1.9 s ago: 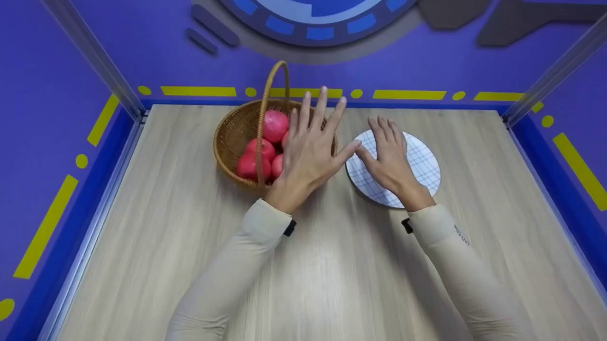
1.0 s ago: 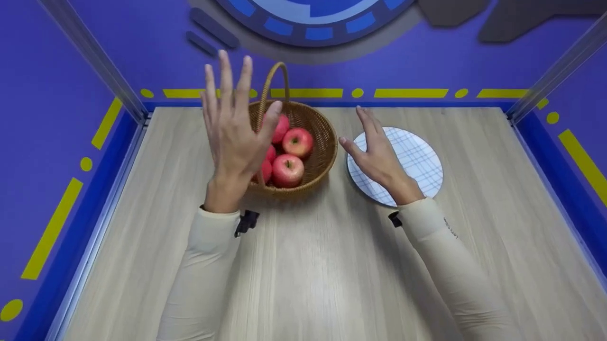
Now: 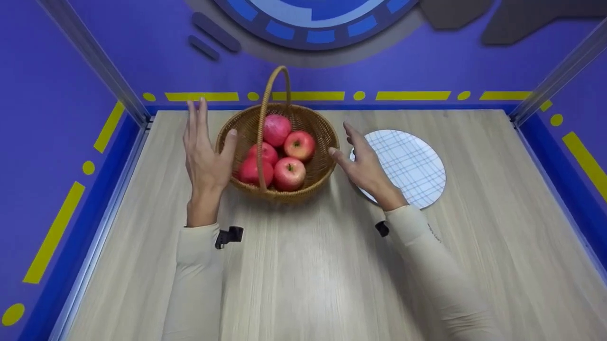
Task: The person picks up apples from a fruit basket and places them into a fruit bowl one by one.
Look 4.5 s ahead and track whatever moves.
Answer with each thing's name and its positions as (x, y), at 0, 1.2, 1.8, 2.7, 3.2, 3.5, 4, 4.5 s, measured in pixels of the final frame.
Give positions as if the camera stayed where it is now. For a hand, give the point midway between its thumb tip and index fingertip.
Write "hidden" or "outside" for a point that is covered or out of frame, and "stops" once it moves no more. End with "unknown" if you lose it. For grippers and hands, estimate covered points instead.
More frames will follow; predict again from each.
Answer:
wicker basket with handle: (278, 152) (278, 152) (279, 151) (292, 153) (298, 152) stops
left hand: (223, 118) (223, 152) (227, 155) (241, 154) (247, 154) stops
right hand: (341, 140) (333, 152) (335, 153) (349, 153) (354, 153) (353, 153) (355, 146) (340, 142)

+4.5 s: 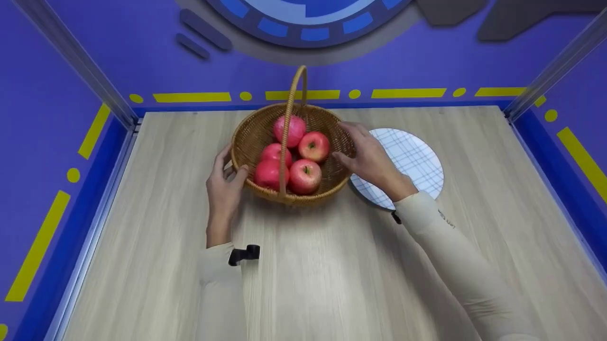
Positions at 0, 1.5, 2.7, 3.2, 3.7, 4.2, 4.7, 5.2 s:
red-yellow apple: (314, 147) (319, 145) (317, 143) (317, 142) (317, 141) (321, 138) (327, 131) (342, 126)
right hand: (338, 143) (315, 150) (316, 150) (317, 148) (317, 147) (320, 141) (328, 136) (342, 132)

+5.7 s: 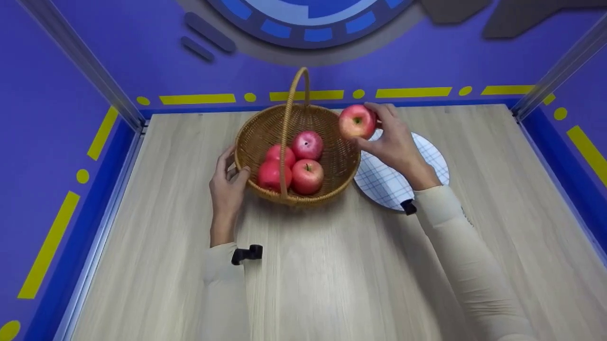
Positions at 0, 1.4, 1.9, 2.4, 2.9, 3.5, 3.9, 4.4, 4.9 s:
red-yellow apple: (358, 123) (387, 129) (392, 133) (391, 136) stops
right hand: (361, 127) (393, 130) (398, 135) (399, 138) (400, 139) (401, 141) (401, 140) (403, 134) (396, 128)

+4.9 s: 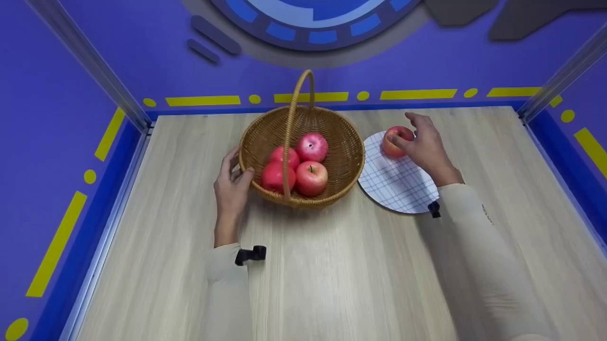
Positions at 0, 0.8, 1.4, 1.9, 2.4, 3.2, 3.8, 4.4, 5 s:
right hand: (401, 130) (377, 131) (355, 141) (336, 153) (322, 163) (317, 173) (319, 181) stops

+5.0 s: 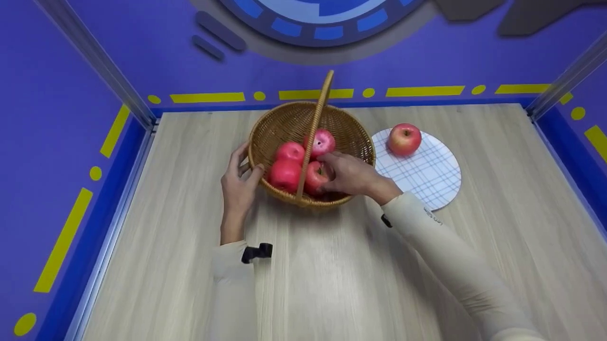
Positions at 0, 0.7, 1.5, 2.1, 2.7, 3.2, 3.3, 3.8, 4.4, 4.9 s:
red-yellow apple: (320, 178) (323, 172) (332, 159) (340, 156) (348, 156) (353, 155) (358, 153) (386, 146) (397, 145) (390, 151)
right hand: (321, 178) (323, 174) (332, 161) (340, 158) (350, 158) (357, 157) (362, 155) (392, 147) (400, 145) (395, 151)

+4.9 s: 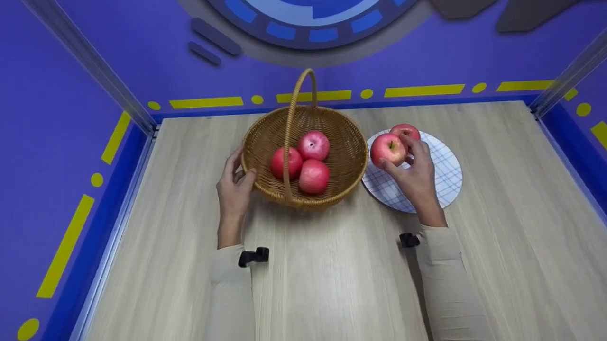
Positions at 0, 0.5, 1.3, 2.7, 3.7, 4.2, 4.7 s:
red-yellow apple: (388, 152) (383, 156) (379, 163) stops
right hand: (393, 152) (388, 157) (385, 161) (391, 159) (386, 150) (359, 156) (335, 161)

